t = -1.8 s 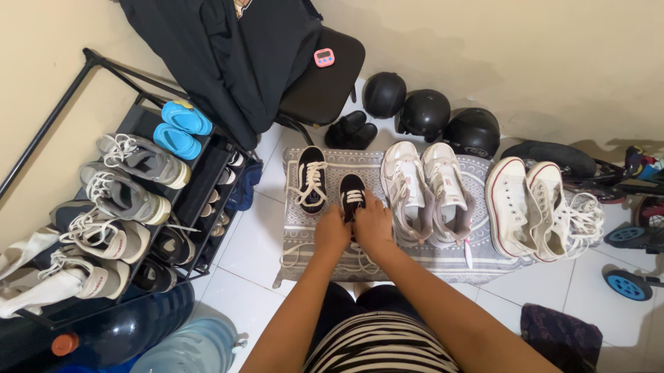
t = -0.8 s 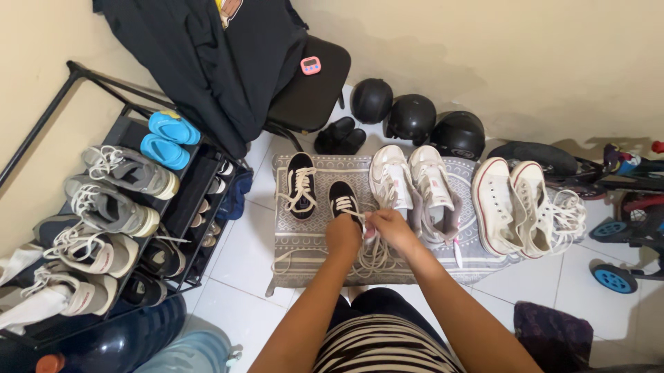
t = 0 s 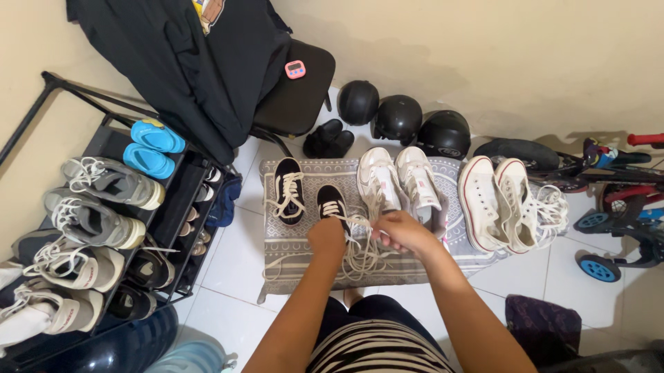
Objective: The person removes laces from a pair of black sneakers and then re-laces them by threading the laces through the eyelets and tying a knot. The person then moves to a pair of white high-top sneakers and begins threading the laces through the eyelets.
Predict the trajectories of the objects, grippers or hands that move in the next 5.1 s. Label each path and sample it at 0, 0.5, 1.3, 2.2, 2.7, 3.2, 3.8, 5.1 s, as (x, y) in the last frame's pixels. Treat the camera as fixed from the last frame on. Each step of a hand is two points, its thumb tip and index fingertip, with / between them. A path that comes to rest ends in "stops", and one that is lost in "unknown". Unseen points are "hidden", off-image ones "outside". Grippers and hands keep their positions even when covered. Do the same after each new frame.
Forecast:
small black sneaker: (333, 212) (333, 213) (338, 227) (338, 227) (338, 227) (338, 227) (337, 218) (336, 217)
white shoelace: (348, 221) (339, 220) (334, 226) (356, 239) (349, 255) (339, 223) (338, 213) (339, 212)
left hand: (337, 229)/(335, 229) (352, 236)/(351, 243) (303, 248)/(292, 263) (339, 246)/(339, 244) (359, 245)/(367, 231) (337, 226)/(336, 228) (339, 215)/(334, 217) (337, 213)/(335, 215)
right hand: (374, 223)/(375, 236) (352, 235)/(352, 242) (358, 219)/(361, 236) (382, 234)/(387, 246) (357, 244)/(362, 254) (353, 221)/(355, 230) (346, 225)/(350, 218) (350, 220)/(351, 215)

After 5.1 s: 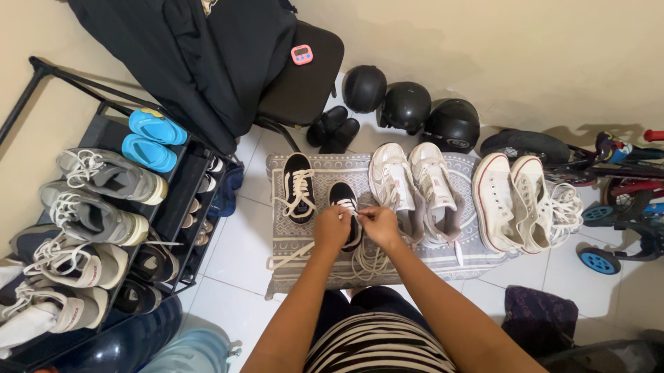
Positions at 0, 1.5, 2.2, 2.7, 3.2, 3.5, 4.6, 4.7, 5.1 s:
white shoelace: (349, 209) (359, 208) (353, 213) (364, 216) (364, 213) (365, 218) (352, 207) stops
left hand: (347, 211)/(345, 212) (353, 216)/(349, 216) (354, 218)/(353, 207) (349, 232)/(355, 199) (351, 230)/(334, 204) (351, 229)/(335, 207) (347, 217)/(346, 216) stops
right hand: (360, 217)/(361, 212) (386, 195)/(382, 198) (362, 219)/(360, 211) (375, 203)/(374, 198) (404, 199)/(401, 204) (421, 216)/(421, 222) (359, 215)/(357, 208) (360, 219)/(357, 212) (366, 228)/(364, 222)

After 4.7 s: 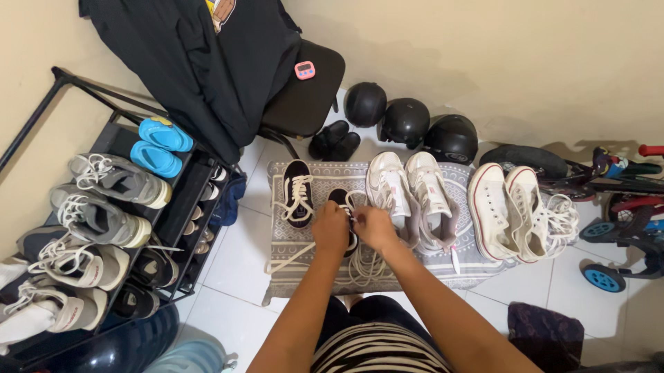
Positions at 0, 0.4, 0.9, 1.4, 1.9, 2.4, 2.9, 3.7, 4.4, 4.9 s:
small black sneaker: (344, 219) (342, 217) (344, 216) (345, 222) (351, 237) (348, 227) (349, 231) (346, 228) (351, 233) (351, 233)
white shoelace: (350, 207) (350, 208) (351, 210) (348, 215) (355, 216) (342, 220) (340, 208) (327, 214) (345, 218) (350, 220)
left hand: (342, 217)/(340, 217) (344, 213)/(341, 215) (347, 217)/(345, 217) (338, 223)/(340, 220) (354, 205)/(352, 206) (320, 171)/(331, 170) (288, 195)/(300, 203) (265, 189)/(279, 189) (341, 220)/(333, 192) (350, 204)/(352, 183)
right hand: (356, 221)/(354, 214) (362, 229)/(360, 223) (356, 217)/(361, 224) (360, 224)/(360, 225) (350, 198)/(355, 211) (351, 226)/(357, 214) (370, 210)/(367, 203) (351, 223)/(356, 219) (354, 212)/(348, 206) (359, 210)/(360, 205)

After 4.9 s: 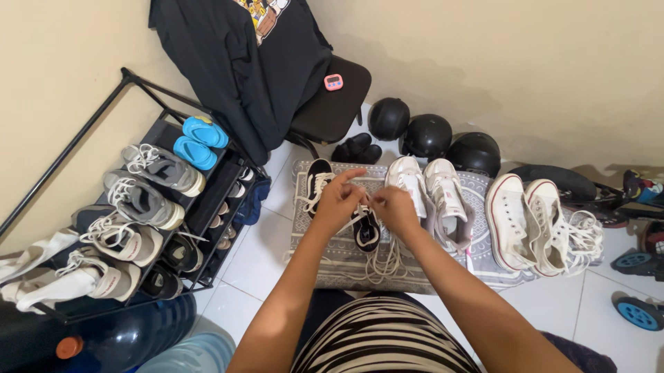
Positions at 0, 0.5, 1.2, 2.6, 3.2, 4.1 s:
white shoelace: (362, 209) (350, 205) (357, 206) (358, 209) (367, 211) (365, 195)
left hand: (363, 191)/(365, 173) (326, 202)/(323, 188) (366, 223)/(360, 214) (361, 222)/(360, 214) (365, 209)/(368, 206) (365, 205)/(361, 182)
right hand: (372, 203)/(372, 198) (365, 213)/(367, 210) (369, 215)/(370, 218) (372, 219)/(373, 219) (370, 215)/(373, 212) (384, 182)/(382, 171)

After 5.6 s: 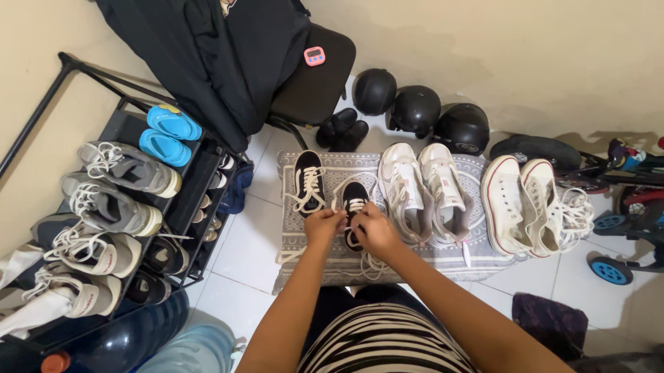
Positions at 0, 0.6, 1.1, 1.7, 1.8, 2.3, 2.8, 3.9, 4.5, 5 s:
left hand: (343, 213)/(342, 212) (345, 211)/(341, 212) (349, 213)/(344, 214) (354, 213)/(347, 214) (355, 204)/(350, 206) (341, 173)/(332, 166) (353, 231)/(342, 231) (350, 228)/(337, 215) (348, 220)/(345, 210) (350, 215)/(347, 217)
right hand: (357, 230)/(357, 226) (357, 219)/(356, 214) (357, 219)/(356, 212) (364, 220)/(366, 220) (362, 221)/(363, 221) (361, 219)/(360, 219) (373, 216)/(374, 220) (361, 245)/(366, 243) (373, 220)/(369, 215) (362, 222)/(366, 217)

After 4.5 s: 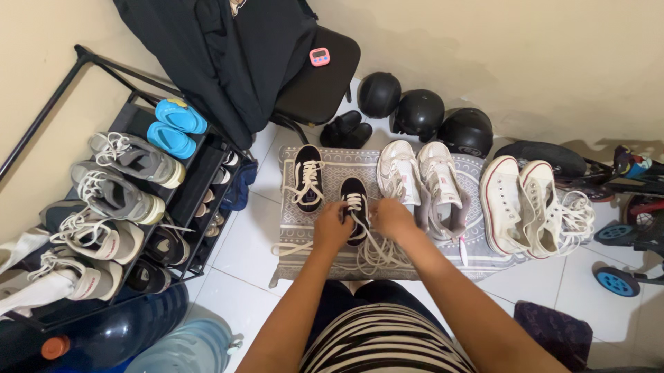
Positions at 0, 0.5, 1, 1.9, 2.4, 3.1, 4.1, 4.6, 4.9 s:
left hand: (349, 216)/(346, 206) (351, 211)/(348, 213) (360, 217)/(353, 203) (361, 210)/(359, 208) (346, 206)/(347, 204) (349, 213)/(347, 210) (348, 213)/(350, 219) (347, 224)/(343, 216) (345, 217)/(341, 215)
right hand: (374, 217)/(370, 212) (363, 219)/(367, 213) (367, 213)/(366, 210) (370, 212)/(367, 207) (361, 225)/(363, 211) (358, 215)/(355, 209) (359, 222)/(356, 213) stops

